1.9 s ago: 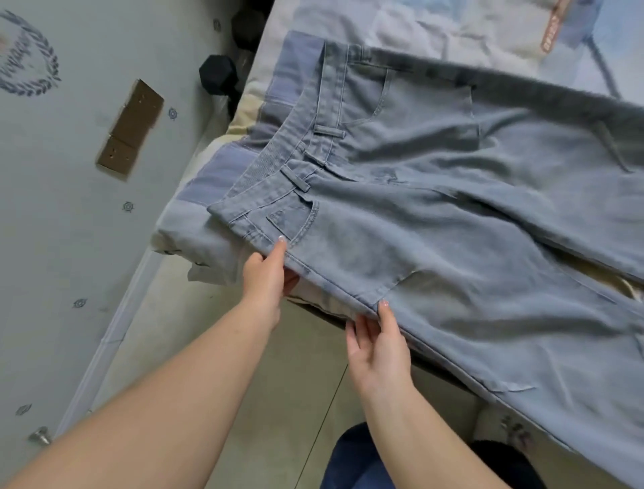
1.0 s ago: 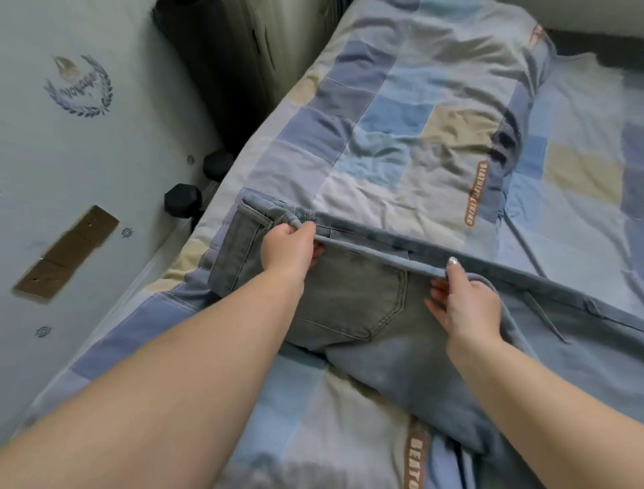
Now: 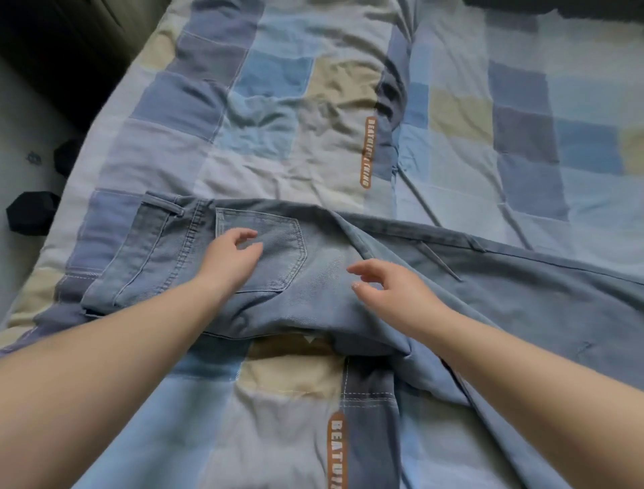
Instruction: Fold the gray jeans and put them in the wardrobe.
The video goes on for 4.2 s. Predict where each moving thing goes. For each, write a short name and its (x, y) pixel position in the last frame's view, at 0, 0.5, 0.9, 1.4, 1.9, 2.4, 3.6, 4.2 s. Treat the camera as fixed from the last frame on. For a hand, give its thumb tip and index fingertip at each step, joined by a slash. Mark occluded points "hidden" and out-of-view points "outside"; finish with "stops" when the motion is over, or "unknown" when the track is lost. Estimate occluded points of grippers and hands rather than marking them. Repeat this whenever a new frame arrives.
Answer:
gray jeans: (352, 287) (352, 287) (352, 287) (553, 372) outside outside outside outside
left hand: (260, 242)/(259, 233) (418, 358)/(430, 358) (557, 486)/outside outside outside outside outside outside
right hand: (351, 282)/(342, 267) (573, 397)/(545, 382) outside outside outside outside outside outside

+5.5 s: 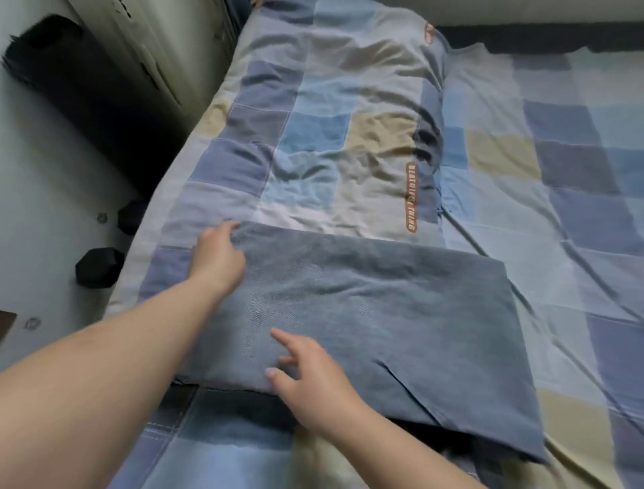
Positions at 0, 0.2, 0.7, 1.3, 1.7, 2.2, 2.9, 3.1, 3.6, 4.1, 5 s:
gray jeans: (367, 323) (375, 326) (474, 371) (380, 329) (369, 326) (263, 278) (255, 302) (260, 299) (268, 302) (266, 304) (277, 337)
left hand: (236, 253)/(234, 225) (355, 271)/(366, 251) (501, 270)/(490, 252) (460, 357)/(416, 315) (381, 305)/(363, 291) (223, 223)/(233, 241) (209, 276)/(203, 250) (272, 321)/(258, 286) (267, 317)/(249, 278) (263, 312)/(241, 271) (231, 327)/(215, 322)
right hand: (266, 365)/(268, 323) (419, 368)/(410, 343) (508, 407)/(494, 413) (517, 406)/(500, 410) (528, 396)/(498, 336) (173, 299)/(162, 261) (265, 340)/(280, 300) (271, 321)/(287, 278) (279, 306)/(299, 257) (272, 376)/(293, 311) (331, 333)/(336, 336)

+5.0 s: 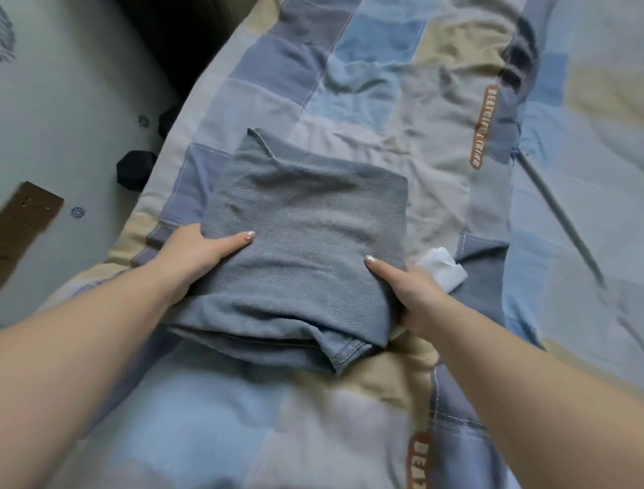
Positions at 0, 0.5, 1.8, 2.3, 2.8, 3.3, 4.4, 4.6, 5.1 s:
left hand: (255, 231)/(238, 227) outside unknown
right hand: (361, 260)/(365, 265) outside unknown

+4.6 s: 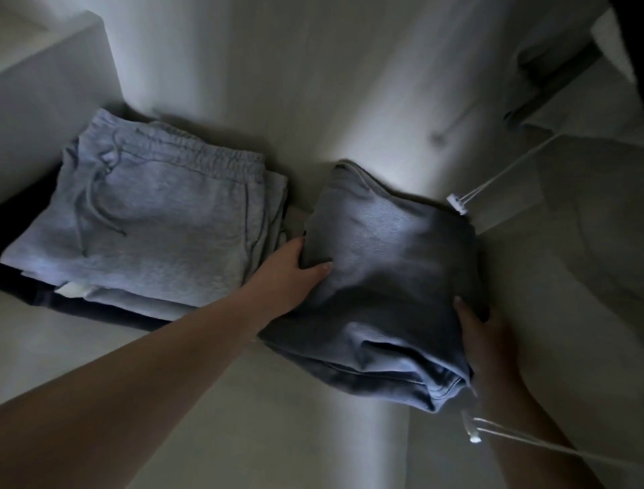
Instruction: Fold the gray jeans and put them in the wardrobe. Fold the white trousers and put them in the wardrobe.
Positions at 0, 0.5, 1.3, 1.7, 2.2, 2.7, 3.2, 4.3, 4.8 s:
gray jeans: (382, 287) (377, 287) (366, 314) (366, 314) (366, 314) hidden hidden hidden hidden
left hand: (331, 259)/(318, 237) (355, 323)/(356, 264) (258, 318)/(262, 319) unknown
right hand: (455, 296)/(466, 305) (373, 305)/(407, 265) (300, 312)/(296, 298) unknown

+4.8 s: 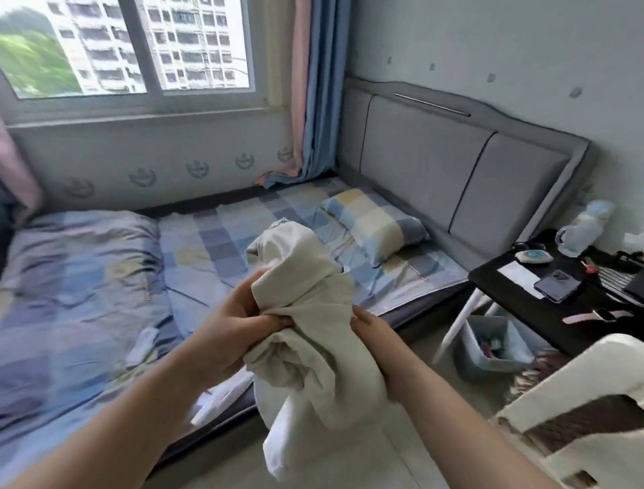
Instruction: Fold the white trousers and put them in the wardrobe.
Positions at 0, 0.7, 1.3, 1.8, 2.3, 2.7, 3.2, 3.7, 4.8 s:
white trousers: (312, 353) (177, 319) (195, 224) (144, 154) (68, 157) (31, 179) (8, 179) (69, 179) (83, 173)
left hand: (289, 327)/(303, 279) (135, 249)/(143, 255) (131, 109)/(134, 119) (47, 17)/(27, 36) outside outside outside outside outside
right hand: (336, 317)/(322, 311) (186, 246)/(179, 240) (192, 178)/(177, 143) (134, 106)/(131, 81) (70, 89)/(61, 47) (79, 113)/(102, 101) (81, 125)/(106, 114) (77, 89)/(81, 70) (88, 83)/(112, 71)

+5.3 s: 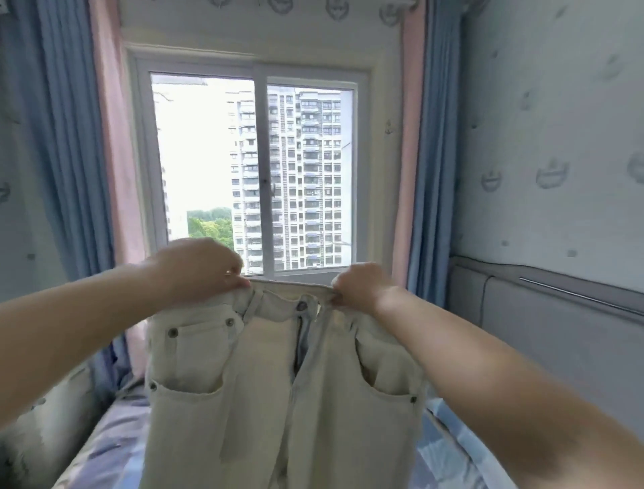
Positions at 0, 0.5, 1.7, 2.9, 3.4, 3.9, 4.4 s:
white trousers: (287, 398) (426, 313) outside outside outside outside outside
left hand: (254, 279)/(231, 280) (364, 202)/(350, 219) outside outside outside outside outside
right hand: (336, 287)/(344, 296) (439, 175)/(424, 172) outside outside outside outside outside

